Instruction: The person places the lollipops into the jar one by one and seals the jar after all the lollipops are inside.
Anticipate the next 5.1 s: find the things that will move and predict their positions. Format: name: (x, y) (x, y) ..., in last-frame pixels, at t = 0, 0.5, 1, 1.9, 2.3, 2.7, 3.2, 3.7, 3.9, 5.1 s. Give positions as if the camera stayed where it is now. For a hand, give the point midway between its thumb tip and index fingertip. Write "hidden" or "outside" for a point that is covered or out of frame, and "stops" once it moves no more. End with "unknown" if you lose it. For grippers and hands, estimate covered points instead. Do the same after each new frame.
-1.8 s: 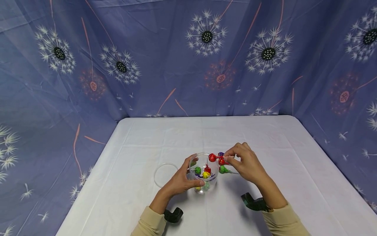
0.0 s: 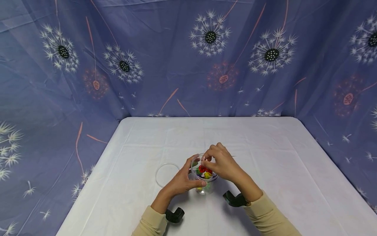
red lollipop: (203, 168) (203, 177) stops
green lollipop: (226, 170) (226, 170) (226, 170) (226, 170) (226, 170) (226, 170) (226, 170) (226, 170) (227, 170) (228, 158)
right hand: (206, 163) (210, 160) (220, 157) (233, 162) (236, 167) (238, 172) (238, 174) (238, 174) (239, 173) (241, 163)

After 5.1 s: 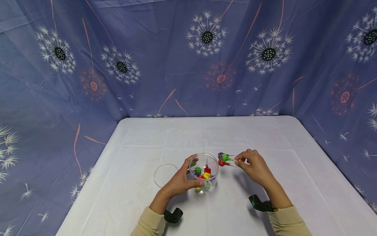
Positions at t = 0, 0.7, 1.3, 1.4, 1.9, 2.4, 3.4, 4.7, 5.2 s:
green lollipop: (226, 158) (220, 155) (210, 155) (208, 155) (203, 159) (203, 164) (201, 171) stops
right hand: (239, 162) (234, 158) (224, 157) (222, 157) (215, 157) (209, 159) (214, 156) (233, 158) (234, 162)

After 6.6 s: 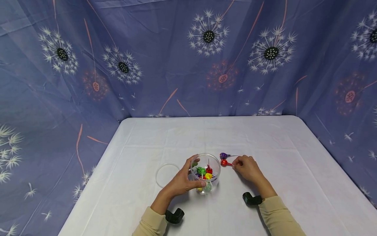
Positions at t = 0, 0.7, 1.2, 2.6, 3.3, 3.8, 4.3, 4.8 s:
red lollipop: (225, 163) (227, 159) (225, 155) (214, 154) (209, 161) (212, 167) (214, 173) (214, 173)
right hand: (238, 167) (240, 162) (237, 159) (228, 157) (222, 159) (217, 161) (214, 161) (221, 153)

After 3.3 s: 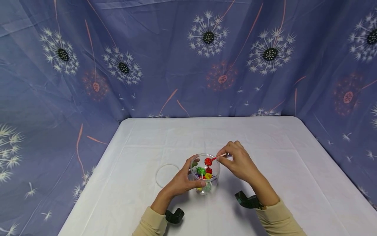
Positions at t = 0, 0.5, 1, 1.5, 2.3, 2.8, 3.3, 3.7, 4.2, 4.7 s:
red lollipop: (209, 161) (212, 167) (213, 173) stops
right hand: (221, 159) (217, 161) (214, 161) (221, 153) (232, 149) (235, 150) (236, 153) (235, 155) stops

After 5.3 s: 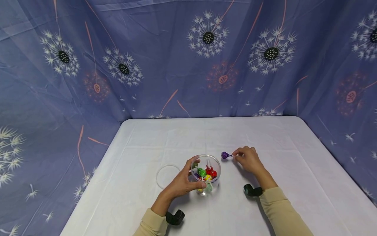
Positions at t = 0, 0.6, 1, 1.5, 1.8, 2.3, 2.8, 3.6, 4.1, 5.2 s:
purple lollipop: (226, 155) (223, 150) (221, 149) (217, 150) (214, 152) (212, 158) (210, 165) (205, 178) stops
right hand: (238, 157) (236, 153) (234, 151) (230, 151) (228, 152) (223, 156) (217, 160) (214, 162) (217, 164) (213, 171)

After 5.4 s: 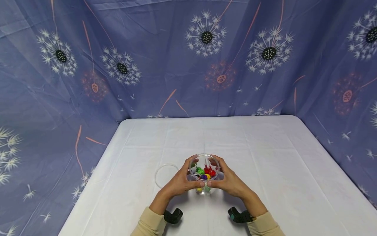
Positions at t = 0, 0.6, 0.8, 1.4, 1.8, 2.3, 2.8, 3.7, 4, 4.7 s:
clear round plastic lid: (167, 176) (167, 176) (167, 176) (167, 176) (168, 175) (168, 176) (168, 176) (175, 169) (175, 168) (181, 159)
left hand: (204, 169) (188, 170) (183, 170) (170, 176) (169, 176) (168, 177) (168, 176) (176, 170) (176, 169) (186, 159)

